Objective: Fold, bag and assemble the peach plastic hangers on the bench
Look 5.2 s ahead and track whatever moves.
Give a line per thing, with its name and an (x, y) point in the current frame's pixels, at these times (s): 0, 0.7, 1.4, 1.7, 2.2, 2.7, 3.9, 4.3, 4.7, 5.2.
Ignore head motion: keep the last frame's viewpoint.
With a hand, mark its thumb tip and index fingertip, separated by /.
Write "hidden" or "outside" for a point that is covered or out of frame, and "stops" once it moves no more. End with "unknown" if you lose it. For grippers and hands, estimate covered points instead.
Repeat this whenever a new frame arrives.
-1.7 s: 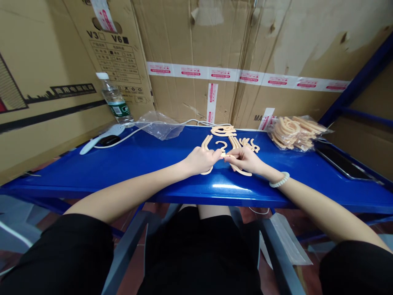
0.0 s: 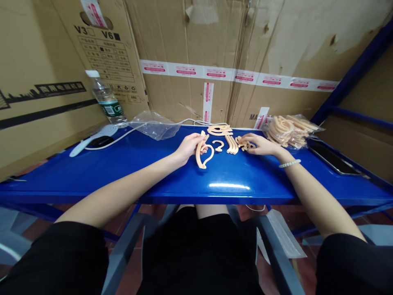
left hand: (204, 138)/(205, 139) (204, 137)/(204, 137) (206, 139)/(206, 129) (219, 157)/(221, 155) (217, 158)/(218, 159) (215, 156)/(217, 159) (200, 152)/(205, 149) (206, 154)/(209, 149) (206, 150)/(207, 151) (205, 147)/(206, 144)
right hand: (248, 149)/(238, 143) (235, 147)/(230, 134) (220, 159)/(221, 158) (220, 161)/(221, 157) (219, 163)/(221, 159) (221, 165)/(222, 159) (228, 146)/(227, 145) (217, 148)/(216, 149) (246, 146)/(242, 136) (248, 149)/(243, 144)

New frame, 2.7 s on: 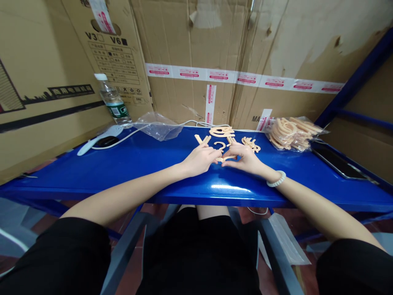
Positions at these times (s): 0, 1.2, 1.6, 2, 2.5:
left hand: (216, 158)/(218, 160) (202, 153)/(206, 151) (207, 155)/(211, 151) (208, 151)/(209, 152) (207, 149)/(208, 146)
right hand: (222, 166)/(223, 161) (229, 148)/(229, 147) (218, 150)/(218, 150) (247, 148)/(243, 137) (250, 151)/(244, 146)

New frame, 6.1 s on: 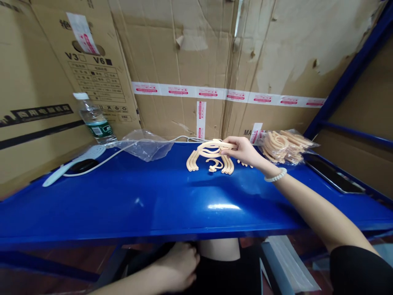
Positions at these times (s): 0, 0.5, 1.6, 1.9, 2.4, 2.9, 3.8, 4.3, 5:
peach plastic folding hanger: (213, 149) (212, 164) (208, 176) (209, 184) (206, 189) (198, 182) (198, 181) (201, 176) (199, 167)
right hand: (219, 153)/(221, 150) (212, 165)/(216, 157) (218, 170)/(224, 165) (216, 175)/(216, 174) (219, 176)/(216, 183) (246, 153)/(245, 152) (210, 196)/(205, 198) (207, 185)/(204, 184) (215, 175)/(213, 178)

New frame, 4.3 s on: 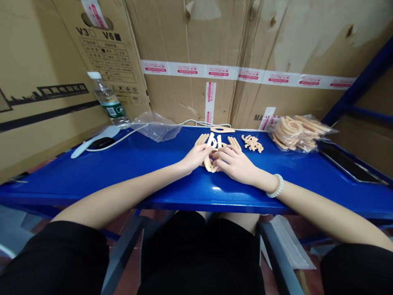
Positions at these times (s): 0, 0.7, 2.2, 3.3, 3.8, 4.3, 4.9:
peach plastic folding hanger: (211, 156) (208, 147) (208, 151) (216, 148) (215, 155) (215, 156) (202, 158)
right hand: (216, 164)/(213, 165) (223, 157)/(221, 160) (242, 156)/(241, 155) (228, 149)/(223, 142) (222, 151)/(223, 152) (220, 154)/(220, 160) (232, 139)/(232, 147)

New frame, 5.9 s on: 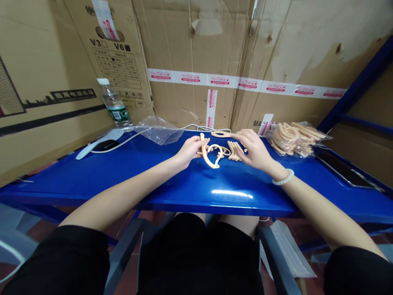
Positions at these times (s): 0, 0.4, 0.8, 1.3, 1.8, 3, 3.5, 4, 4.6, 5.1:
peach plastic folding hanger: (208, 154) (208, 153) (210, 148) (205, 148) (197, 138) hidden hidden hidden hidden hidden
left hand: (206, 142)/(207, 142) (206, 142)/(205, 136) (217, 159)/(220, 156) (217, 162)/(215, 161) (215, 154)/(213, 157) (218, 158)/(219, 153) (223, 157)/(227, 155) (220, 151)/(224, 148) (203, 154)/(205, 146) (205, 156)/(207, 152)
right hand: (236, 149)/(228, 139) (221, 166)/(217, 164) (221, 163)/(220, 161) (218, 167)/(220, 165) (221, 160)/(220, 159) (221, 153)/(216, 151) (246, 132)/(243, 133) (247, 133)/(245, 134) (235, 151)/(233, 147) (229, 160)/(229, 155)

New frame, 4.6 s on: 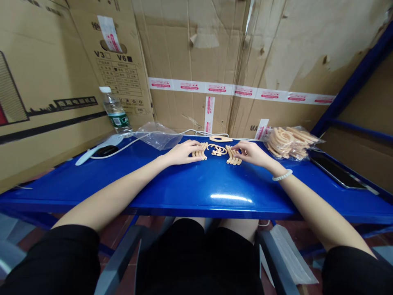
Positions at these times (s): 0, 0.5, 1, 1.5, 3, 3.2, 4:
left hand: (202, 158)/(204, 150) (204, 160)/(206, 156) (203, 158)/(204, 155) (197, 150)/(199, 149) unknown
right hand: (233, 155)/(231, 151) (227, 164)/(227, 159) (228, 161)/(228, 159) (246, 154)/(243, 146) (239, 147)/(235, 147) (241, 145)/(237, 145) (241, 140)/(242, 132)

